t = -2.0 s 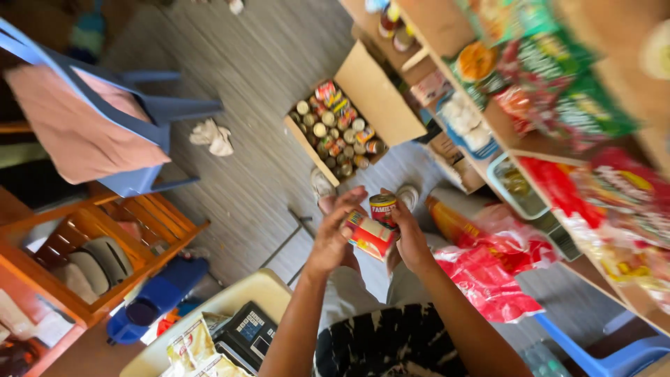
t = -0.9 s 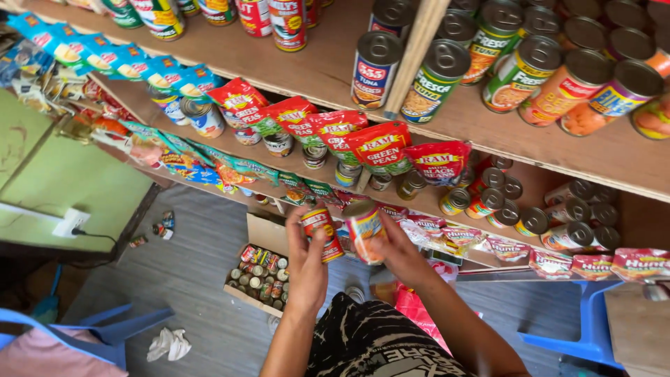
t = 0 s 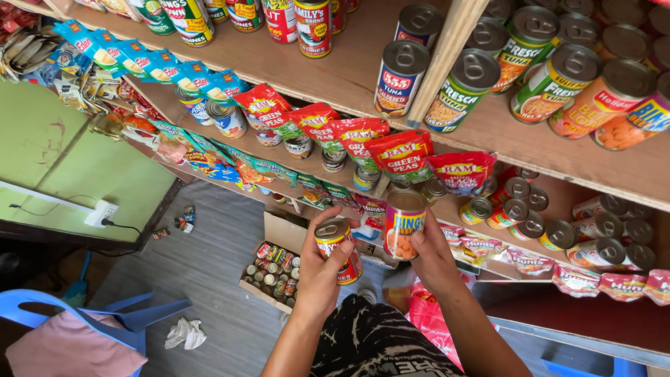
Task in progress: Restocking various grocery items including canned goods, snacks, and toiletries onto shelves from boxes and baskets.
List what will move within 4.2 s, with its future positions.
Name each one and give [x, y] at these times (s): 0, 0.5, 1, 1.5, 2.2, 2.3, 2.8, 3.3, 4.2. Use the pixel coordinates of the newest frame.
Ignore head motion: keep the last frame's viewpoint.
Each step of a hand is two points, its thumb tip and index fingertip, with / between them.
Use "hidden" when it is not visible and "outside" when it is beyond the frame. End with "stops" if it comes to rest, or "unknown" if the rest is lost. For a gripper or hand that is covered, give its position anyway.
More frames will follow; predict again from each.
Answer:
red and yellow Family's sardine can: [339, 251] [354, 242] [296, 175] [271, 111] [287, 48] [288, 49] [289, 50] [292, 53] [312, 48]
Bingo beef loaf can: [404, 225] [426, 217] [384, 179] [354, 148] [343, 152] [342, 152] [339, 153] [344, 161] [553, 195]
left hand: [350, 242]/[337, 209] [362, 235]/[340, 202] [273, 166]/[274, 140] [282, 111]/[252, 75] [303, 69]/[268, 6] [305, 70]/[268, 9] [307, 79]/[265, 19] [316, 77]/[266, 30] [516, 236]/[549, 159]
right hand: [416, 232]/[408, 199] [432, 234]/[430, 188] [389, 195]/[384, 153] [358, 163]/[362, 123] [343, 166]/[356, 124] [340, 167]/[354, 124] [337, 169]/[350, 126] [340, 180]/[354, 132] [549, 213]/[580, 165]

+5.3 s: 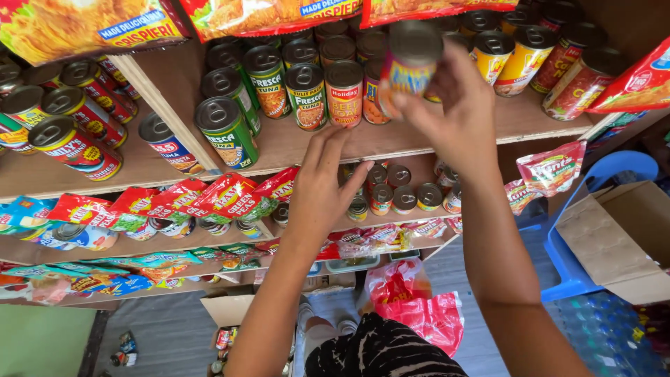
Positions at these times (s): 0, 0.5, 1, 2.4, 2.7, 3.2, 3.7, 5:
Bingo beef loaf can: [409, 69] [394, 115] [393, 115] hidden hidden hidden hidden hidden
left hand: [369, 163]/[346, 127] [371, 165]/[349, 130] [372, 166]/[351, 129] outside outside [236, 376]/[236, 374] outside outside
right hand: [394, 94]/[414, 45] [385, 138]/[410, 90] [385, 140]/[414, 90] [261, 374]/[262, 371] outside [233, 354]/[241, 351] [233, 366]/[222, 357] [219, 361]/[212, 352]

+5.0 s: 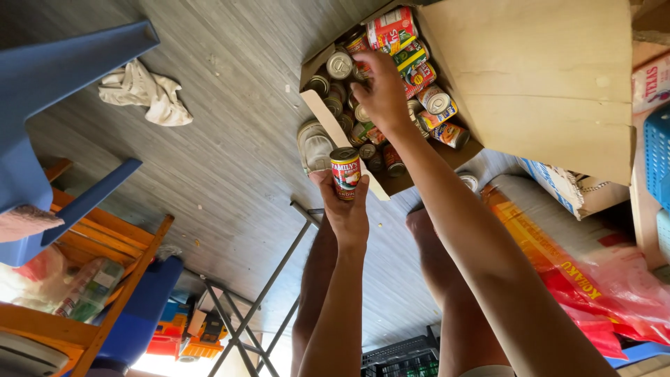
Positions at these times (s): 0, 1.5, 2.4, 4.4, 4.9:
red and yellow Family's sardine can: [345, 173] outside hidden hidden hidden
green Young's Town sardine can: [361, 71] outside hidden hidden hidden
left hand: [364, 178]/[341, 172] outside unknown
right hand: [351, 85]/[357, 56] outside unknown

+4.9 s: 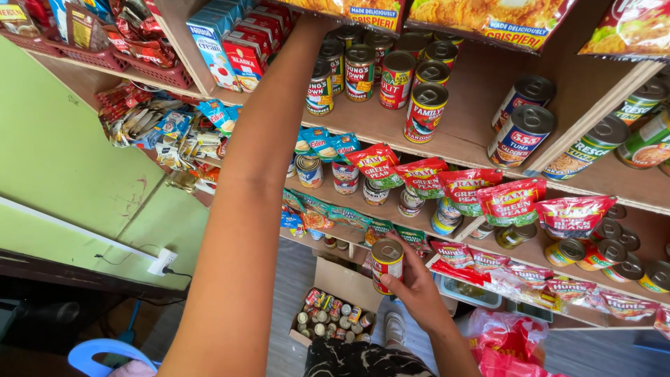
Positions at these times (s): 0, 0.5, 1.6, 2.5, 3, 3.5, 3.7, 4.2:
red and yellow Family's sardine can: [387, 267] [405, 265] [406, 178] hidden hidden hidden hidden hidden
left hand: [356, 20]/[356, 1] [354, 117]/[345, 78] [413, 202]/[388, 149] unknown
right hand: [382, 276]/[389, 236] [421, 257]/[395, 243] [420, 240]/[440, 206] [405, 254]/[408, 232] [401, 260]/[405, 238] [399, 268]/[398, 251] [385, 281]/[378, 276] [328, 330]/[325, 328]

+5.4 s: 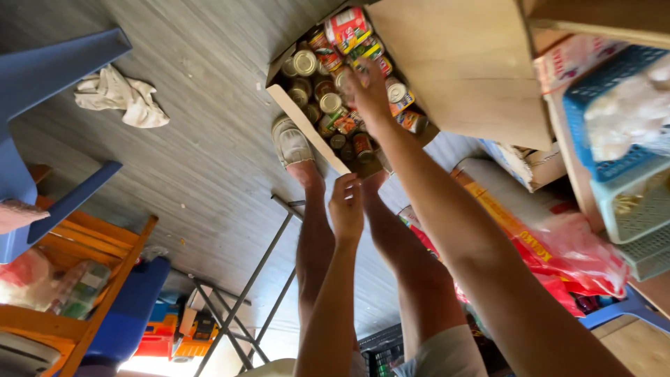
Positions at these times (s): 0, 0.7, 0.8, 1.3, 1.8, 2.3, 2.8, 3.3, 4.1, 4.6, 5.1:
red Sulit can: [347, 27] [330, 33] [330, 36] [401, 166] outside hidden hidden hidden hidden hidden hidden
left hand: [357, 186]/[354, 178] [355, 172]/[354, 168] [355, 173]/[354, 168] [371, 232]/[361, 221] outside unknown
right hand: [348, 74]/[360, 61] [334, 35]/[345, 44] [336, 36]/[348, 42] [423, 157]/[411, 137] outside unknown

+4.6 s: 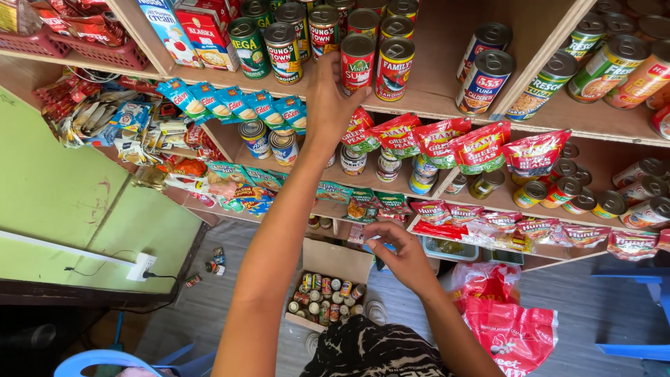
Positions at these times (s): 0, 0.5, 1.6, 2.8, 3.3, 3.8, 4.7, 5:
red Sulit can: [356, 63] [328, 56] [356, 62] stops
left hand: [369, 89]/[342, 56] [344, 82]/[315, 51] [363, 88]/[342, 51] [366, 91]/[348, 56] [371, 92]/[343, 50] [369, 92]/[342, 47] [359, 53]/[356, 46] [354, 52]/[352, 46]
right hand: [370, 243]/[367, 231] [367, 244]/[364, 233] [368, 247]/[364, 236] [380, 95]/[405, 61] [384, 95]/[409, 62] [382, 96]/[407, 63] [380, 95]/[403, 65] [378, 94]/[401, 66]

